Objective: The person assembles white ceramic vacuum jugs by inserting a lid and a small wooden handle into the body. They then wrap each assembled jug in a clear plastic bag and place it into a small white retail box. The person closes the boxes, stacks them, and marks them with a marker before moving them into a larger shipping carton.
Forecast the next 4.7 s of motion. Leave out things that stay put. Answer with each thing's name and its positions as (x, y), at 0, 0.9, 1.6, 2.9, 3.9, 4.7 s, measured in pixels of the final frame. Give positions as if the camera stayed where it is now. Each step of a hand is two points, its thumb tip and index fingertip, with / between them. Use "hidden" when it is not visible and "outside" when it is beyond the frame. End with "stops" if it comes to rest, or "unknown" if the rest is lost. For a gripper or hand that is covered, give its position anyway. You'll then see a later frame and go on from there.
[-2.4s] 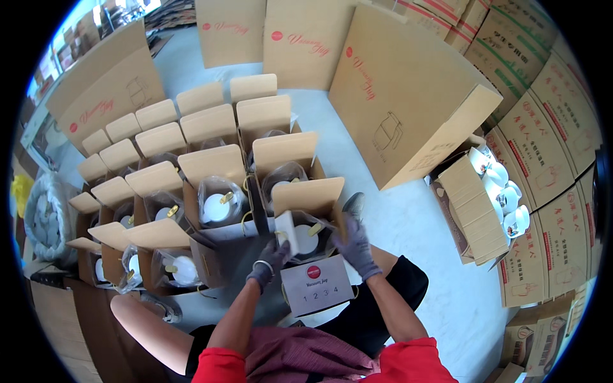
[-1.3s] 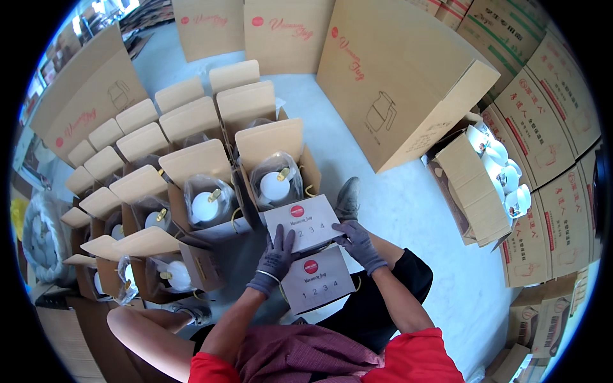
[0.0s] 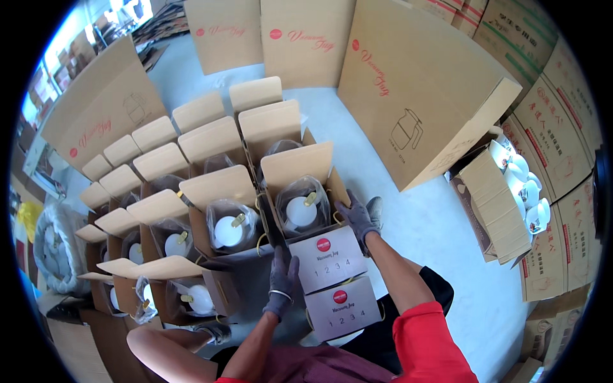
white vacuum jug retail box: (303, 206) (317, 204) stops
white vacuum jug retail box: (275, 142) (275, 142) (275, 142) (315, 152) (310, 162) (303, 168)
left hand: (298, 261)/(279, 246) (302, 209)/(296, 199) (322, 242)/(300, 215) (274, 125)/(258, 114) (310, 202)/(297, 182) (232, 353)/(232, 353)
right hand: (338, 202)/(347, 192) (344, 208)/(334, 199) (348, 225)/(347, 217) (306, 186)/(301, 172) (337, 184)/(334, 175) (227, 312)/(229, 292)

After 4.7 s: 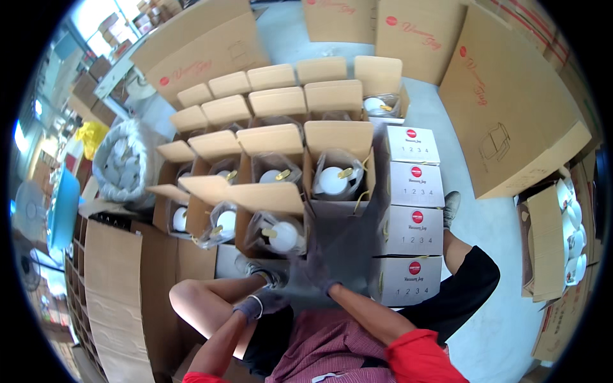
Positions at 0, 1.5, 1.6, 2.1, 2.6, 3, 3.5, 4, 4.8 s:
white vacuum jug retail box: (277, 231) (318, 258) (319, 259) (335, 271) (342, 286) stops
white vacuum jug retail box: (338, 176) (338, 176) (338, 176) (338, 176) (342, 204) (350, 226) (351, 234) stops
white vacuum jug retail box: (275, 170) (275, 170) (275, 170) (275, 170) (275, 170) (275, 170) (275, 170) (275, 170) (338, 180)
left hand: (285, 301)/(284, 301) (319, 293)/(310, 261) (323, 297)/(312, 263) (315, 275)/(312, 263) (301, 261)/(305, 264) (337, 236)/(317, 223) (337, 254)/(332, 228) (344, 262)/(341, 233) (290, 212)/(293, 211)
right hand: (301, 257)/(309, 240) (353, 281)/(351, 260) (351, 286)/(350, 260) (357, 267)/(358, 253) (360, 241)/(364, 240) (351, 251)/(351, 225) (372, 247)/(375, 230) (376, 261)/(379, 247) (374, 186)/(377, 182)

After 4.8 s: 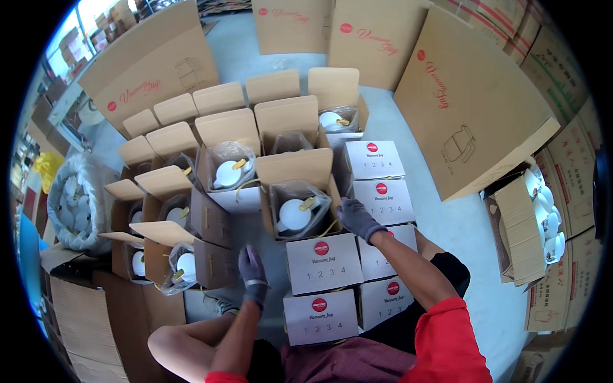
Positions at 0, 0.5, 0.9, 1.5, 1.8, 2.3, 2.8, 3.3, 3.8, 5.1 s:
white vacuum jug retail box: (338, 118) (338, 118) (338, 118) (338, 118) (338, 118) (338, 118) (338, 118) (338, 118) (338, 118) (359, 123)
white vacuum jug retail box: (299, 208) (317, 205) (323, 209) stops
white vacuum jug retail box: (290, 140) (290, 140) (290, 140) (290, 140) (295, 152) (321, 149) (332, 143) (320, 154) (320, 156) (317, 165)
left hand: (251, 246)/(254, 244) (293, 179)/(267, 157) (308, 237)/(301, 208) (309, 234)/(299, 214) (304, 235)/(299, 215) (296, 172)/(280, 168) (304, 164)/(303, 153) (303, 193)/(298, 168) (308, 191)/(300, 169) (341, 100)/(338, 99)
right hand: (338, 208)/(340, 204) (322, 226)/(310, 215) (352, 219)/(350, 205) (330, 200)/(334, 196) (325, 185)/(329, 179) (328, 180)/(319, 161) (358, 160)/(352, 158) (344, 183)/(341, 172) (317, 202)/(327, 179) (369, 122)/(362, 124)

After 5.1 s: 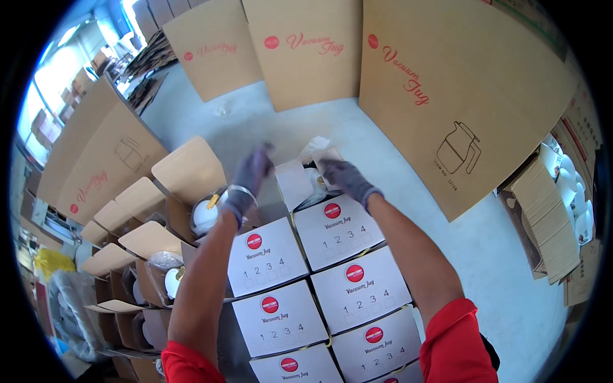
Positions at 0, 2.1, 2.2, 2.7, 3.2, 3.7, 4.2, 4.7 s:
white vacuum jug retail box: (206, 207) (249, 202) (246, 205) (250, 202) (249, 205) (243, 207) stops
white vacuum jug retail box: (167, 372) (167, 372) (167, 372) (167, 372) (167, 372) (167, 372) (185, 375) outside
left hand: (272, 154)/(272, 150) (216, 196)/(207, 183) (197, 168)/(186, 158) (240, 229)/(230, 210) (251, 245)/(236, 225) outside/(242, 372) outside/(165, 381) outside/(154, 369)
right hand: (327, 165)/(320, 169) (262, 222)/(248, 212) (264, 222)/(250, 215) (278, 204)/(277, 192) (282, 224)/(279, 208) (241, 312)/(232, 291) (221, 377)/(216, 362) outside

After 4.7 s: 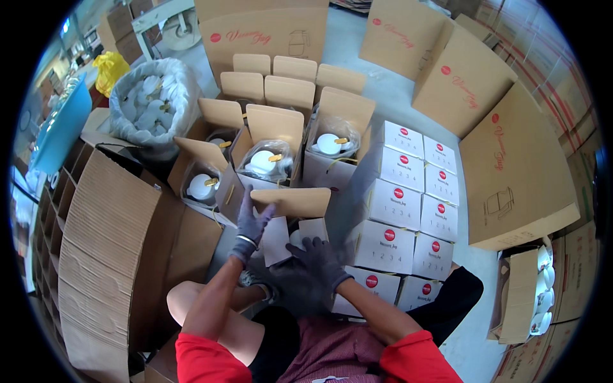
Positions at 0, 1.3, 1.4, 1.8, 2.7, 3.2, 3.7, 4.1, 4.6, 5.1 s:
white vacuum jug retail box: (292, 235) (298, 240) (300, 240) (304, 279) (310, 286) stops
white vacuum jug retail box: (267, 159) (267, 159) (267, 159) (267, 159) (317, 221) (318, 230) (318, 230) (323, 232) (325, 237) (325, 237)
white vacuum jug retail box: (334, 141) (334, 141) (334, 141) (334, 141) (334, 141) (334, 141) (334, 141) (343, 145) (342, 191) (347, 183)
left hand: (274, 208)/(256, 188) (288, 259)/(272, 232) (280, 252)/(259, 234) (279, 279)/(276, 282) (297, 221)/(275, 202) (299, 247)/(289, 218) (303, 254)/(292, 224) (303, 243)/(295, 236) (295, 207)/(292, 201) (344, 154)/(335, 131)
right hand: (306, 263)/(296, 244) (320, 244)/(332, 226) (319, 246)/(335, 230) (309, 216)/(311, 198) (317, 249)/(311, 230) (339, 251)/(341, 236) (335, 258)/(341, 245) (354, 179)/(359, 169) (362, 220)/(362, 206) (340, 210)/(339, 194)

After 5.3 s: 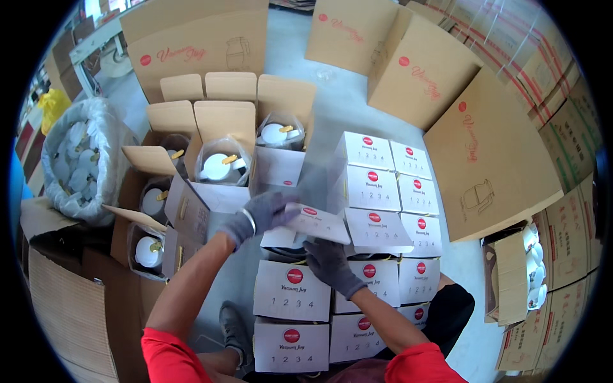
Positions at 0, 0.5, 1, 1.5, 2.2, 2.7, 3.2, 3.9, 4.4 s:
white vacuum jug retail box: (305, 227) (304, 228) (302, 233) (299, 232) (296, 235) stops
white vacuum jug retail box: (223, 164) (223, 164) (223, 164) (223, 164) (223, 164) (251, 173) (305, 178) (307, 184) (304, 188)
left hand: (296, 217)/(295, 199) (283, 254)/(280, 219) (276, 243)/(272, 221) (270, 253)/(264, 228) (283, 213)/(283, 212) (227, 221)/(235, 221) (289, 177)/(266, 150) (299, 209)/(297, 180) (306, 220)/(299, 188)
right hand: (311, 260)/(307, 246) (328, 265)/(330, 249) (338, 261)/(340, 246) (365, 260)/(362, 243) (336, 228)/(338, 208) (290, 185)/(293, 180) (311, 203)/(305, 184) (335, 205)/(340, 188) (317, 173)/(323, 163)

